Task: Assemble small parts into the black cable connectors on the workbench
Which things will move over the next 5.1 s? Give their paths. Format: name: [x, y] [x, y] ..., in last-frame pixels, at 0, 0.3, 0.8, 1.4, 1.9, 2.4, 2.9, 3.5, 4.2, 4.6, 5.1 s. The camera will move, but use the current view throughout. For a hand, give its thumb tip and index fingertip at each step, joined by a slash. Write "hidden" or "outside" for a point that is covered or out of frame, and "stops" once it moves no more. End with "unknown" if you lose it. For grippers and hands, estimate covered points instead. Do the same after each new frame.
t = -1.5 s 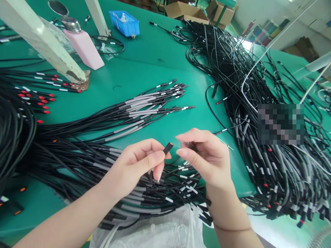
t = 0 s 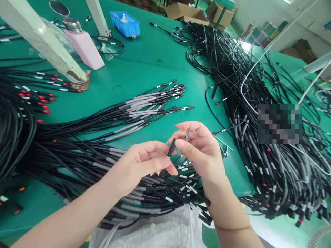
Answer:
black cable with orange-tipped connector: [172, 147] [166, 141] [166, 140] [167, 142] [167, 142] [167, 142] [167, 141] [168, 141] [162, 143] stops
slim metal craft knife: [188, 136] [188, 129] [182, 149] [184, 151] [183, 149] [183, 151] [184, 148] [184, 149] [184, 147] [182, 150] [183, 150]
left hand: [176, 161]/[175, 158] [174, 154]/[168, 152] [170, 152]/[159, 154] [172, 157]/[161, 156] [171, 156]/[162, 155] [172, 157]/[162, 155] [173, 159]/[162, 155] [175, 162]/[163, 155] [178, 165]/[155, 160] stops
right hand: [176, 143]/[179, 129] [184, 133]/[177, 133] [168, 149]/[170, 154] [169, 151]/[170, 158] [169, 150]/[171, 155] [169, 152]/[172, 158] [170, 150]/[173, 155] [168, 151]/[172, 154] [170, 149]/[172, 151] [167, 151]/[171, 156] [167, 151]/[170, 156]

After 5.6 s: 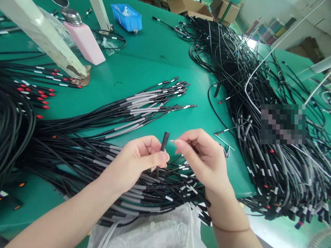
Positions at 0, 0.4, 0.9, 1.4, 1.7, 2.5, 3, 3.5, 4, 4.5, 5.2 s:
slim metal craft knife: [192, 145] [189, 147] [184, 152] [192, 144] [192, 144] [191, 144] [189, 145] [192, 144] [192, 145] [183, 138] [192, 146]
left hand: [179, 160]/[156, 158] [178, 163]/[156, 159] [175, 162]/[157, 159] [175, 165]/[158, 163] [175, 164]/[158, 162] [176, 166]/[159, 162] [177, 165]/[158, 162] [174, 162]/[157, 164] stops
right hand: [174, 143]/[179, 148] [173, 146]/[177, 152] [167, 152]/[173, 158] [176, 141]/[180, 147] [173, 143]/[178, 149] [175, 143]/[178, 150] [172, 145]/[177, 151] [176, 141]/[180, 148] [176, 141]/[180, 148] [180, 141]/[185, 148] [175, 142]/[180, 149]

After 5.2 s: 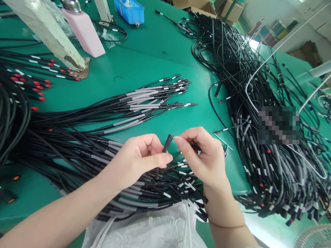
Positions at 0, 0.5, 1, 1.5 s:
slim metal craft knife: [192, 143] [192, 145] [187, 137] [182, 139]
right hand: [176, 139]/[181, 146] [175, 140]/[179, 146] [175, 139]/[179, 136] [170, 142]/[170, 136]

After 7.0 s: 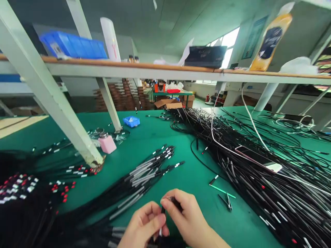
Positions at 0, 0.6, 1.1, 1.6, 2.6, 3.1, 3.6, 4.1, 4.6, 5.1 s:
black cable with orange-tipped connector: [163, 210] [164, 205] [164, 206] [163, 208] [160, 205] [162, 203] [164, 210] [164, 209] [164, 209] [164, 206]
slim metal craft knife: [175, 202] [178, 193] [172, 200] [172, 202] [205, 185] [197, 181] [195, 193] [195, 187] [196, 188] [197, 189]
left hand: [167, 212]/[160, 222] [167, 206]/[169, 225] [165, 208]/[166, 229] [166, 210]/[160, 227] [162, 206]/[169, 222] [164, 203]/[163, 207] [164, 209]/[166, 210] [164, 207]/[165, 207] [161, 208]/[166, 209] [165, 201]/[168, 205]
right hand: [161, 196]/[161, 207] [167, 190]/[167, 202] [164, 208]/[162, 209] [163, 209]/[162, 211] [202, 166]/[174, 172] [184, 172]/[175, 174] [179, 198]/[176, 189] [177, 197]/[180, 194] [177, 200]/[180, 194] [176, 204]/[179, 195]

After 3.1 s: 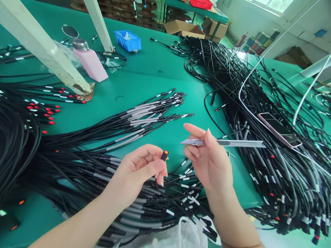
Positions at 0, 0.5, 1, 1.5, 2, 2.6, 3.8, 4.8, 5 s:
black cable with orange-tipped connector: [164, 156] [167, 164] [167, 163] [167, 163] [168, 162] [169, 165] [167, 161] stops
slim metal craft knife: [223, 143] [231, 164] [231, 155] [233, 157] [234, 158] [233, 158] [239, 165] [230, 161] [230, 161]
left hand: [169, 158]/[165, 158] [168, 165]/[169, 164] [168, 162]/[169, 160] [164, 162]/[169, 161] [173, 158]/[173, 159] [171, 161]/[173, 163] [169, 157]/[169, 161] [170, 159]/[171, 159] [171, 160]/[171, 158]
right hand: [205, 126]/[188, 126] [195, 160]/[195, 148] [193, 159]/[200, 156] [191, 161]/[200, 158] [187, 164]/[199, 159] [189, 165]/[197, 161] [189, 168]/[198, 162] [193, 164]/[199, 158] [194, 163]/[201, 158]

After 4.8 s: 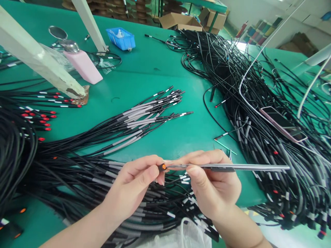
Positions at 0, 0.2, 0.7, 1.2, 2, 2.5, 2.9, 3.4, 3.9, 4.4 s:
slim metal craft knife: [228, 167] [227, 168] [227, 170] [229, 174] [226, 175] [229, 176] [235, 183] [251, 198] [266, 199] [314, 188]
left hand: [164, 166]/[166, 165] [165, 167]/[166, 164] [164, 167]/[167, 164] [163, 168]/[166, 163] [164, 164]/[167, 163] [165, 163]/[166, 162] [163, 164]/[165, 163] [161, 166]/[168, 172] [161, 159]/[162, 162] [159, 148]/[162, 155]
right hand: [189, 170]/[194, 165] [190, 170]/[196, 165] [190, 171]/[194, 166] [189, 170]/[194, 166] [188, 170]/[193, 165] [190, 172]/[195, 168] [185, 179]/[193, 173] [187, 186]/[198, 181] [203, 176]/[214, 171] [236, 154]/[257, 155]

